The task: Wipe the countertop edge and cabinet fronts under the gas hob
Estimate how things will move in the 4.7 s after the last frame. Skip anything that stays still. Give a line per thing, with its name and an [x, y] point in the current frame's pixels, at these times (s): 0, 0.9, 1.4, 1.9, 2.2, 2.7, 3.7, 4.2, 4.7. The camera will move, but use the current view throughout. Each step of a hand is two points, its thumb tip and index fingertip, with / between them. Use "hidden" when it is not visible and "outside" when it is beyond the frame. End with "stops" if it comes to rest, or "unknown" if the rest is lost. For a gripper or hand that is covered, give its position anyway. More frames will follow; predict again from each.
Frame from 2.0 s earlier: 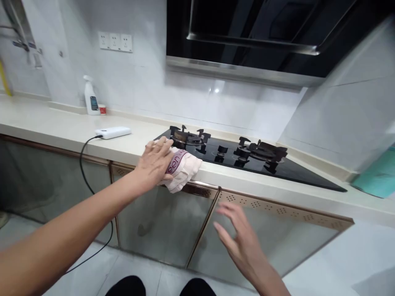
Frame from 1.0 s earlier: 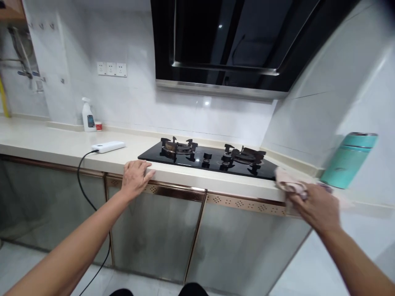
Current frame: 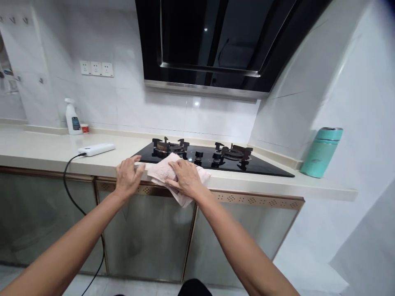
pale pink cleaning cloth: [176, 175] [132, 177] [115, 177] [195, 183] [148, 177] [110, 173] [189, 182] [226, 182] [332, 201]
left hand: [148, 165]/[146, 157] [146, 185]/[148, 164] [135, 182]/[132, 163] [214, 189]/[211, 175] [163, 181]/[159, 164] [130, 168]/[123, 161] [177, 178]/[173, 163] [170, 175]/[170, 167] [170, 173]/[167, 167]
right hand: [166, 177]/[168, 163] [229, 175]/[223, 174] [228, 173]/[222, 174] [230, 174]/[224, 175] [228, 175]/[223, 175] [225, 170]/[221, 173] [174, 179]/[180, 162] [215, 178]/[221, 169] [334, 193]/[340, 184]

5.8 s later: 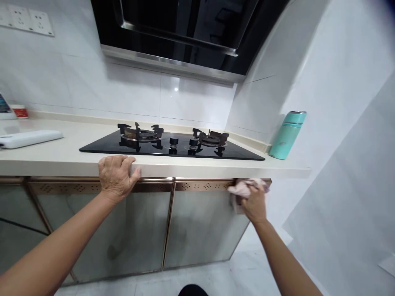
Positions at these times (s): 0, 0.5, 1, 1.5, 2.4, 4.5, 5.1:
pale pink cleaning cloth: [248, 191] [190, 194] [156, 198] [157, 202] [82, 200] hidden [129, 248]
left hand: [139, 167]/[135, 160] [141, 170]/[136, 162] [136, 192]/[133, 179] [162, 206]/[160, 192] [81, 194]/[69, 185] unknown
right hand: [243, 195]/[243, 184] [177, 197]/[180, 186] [138, 201]/[131, 193] [161, 187]/[148, 179] [199, 167]/[198, 166] stops

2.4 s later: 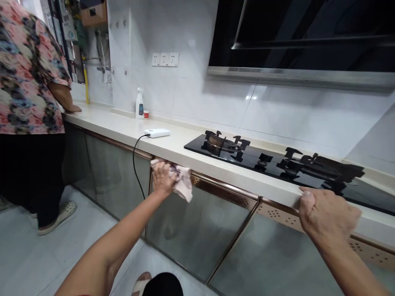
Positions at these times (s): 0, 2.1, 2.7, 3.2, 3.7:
pale pink cleaning cloth: [174, 178] hidden [192, 234] [230, 203] [224, 236]

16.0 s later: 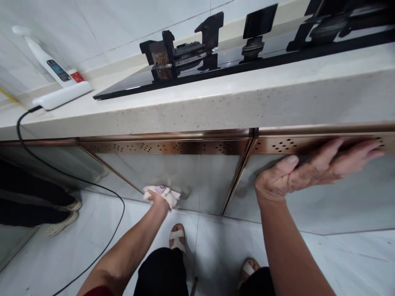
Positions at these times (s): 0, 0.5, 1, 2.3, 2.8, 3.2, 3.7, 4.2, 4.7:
pale pink cleaning cloth: hidden hidden [157, 184] [188, 204] [171, 225] [214, 227] [250, 231] [272, 219] [282, 212]
right hand: [294, 162]/[346, 136] [292, 163]/[340, 137] [295, 160]/[328, 137] [291, 160]/[340, 135] [289, 160]/[322, 135] [287, 188]/[290, 170] [260, 229]/[246, 204] [323, 209]/[337, 195] [293, 215]/[303, 194]

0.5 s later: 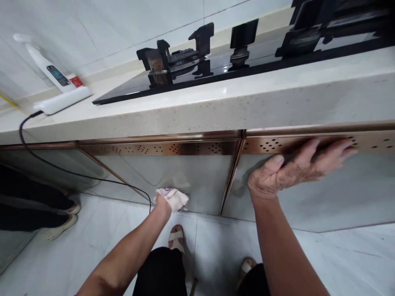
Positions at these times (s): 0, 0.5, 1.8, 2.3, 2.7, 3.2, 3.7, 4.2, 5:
pale pink cleaning cloth: hidden [155, 185] [186, 205] [170, 226] [210, 226] [242, 228] [262, 216] [270, 208] [243, 153]
right hand: [279, 162]/[317, 137] [281, 159]/[309, 137] [278, 159]/[319, 136] [276, 159]/[305, 136] [274, 186]/[277, 169] [252, 225]/[239, 202] [308, 204]/[323, 192] [280, 211]/[290, 191] [223, 170]/[220, 161]

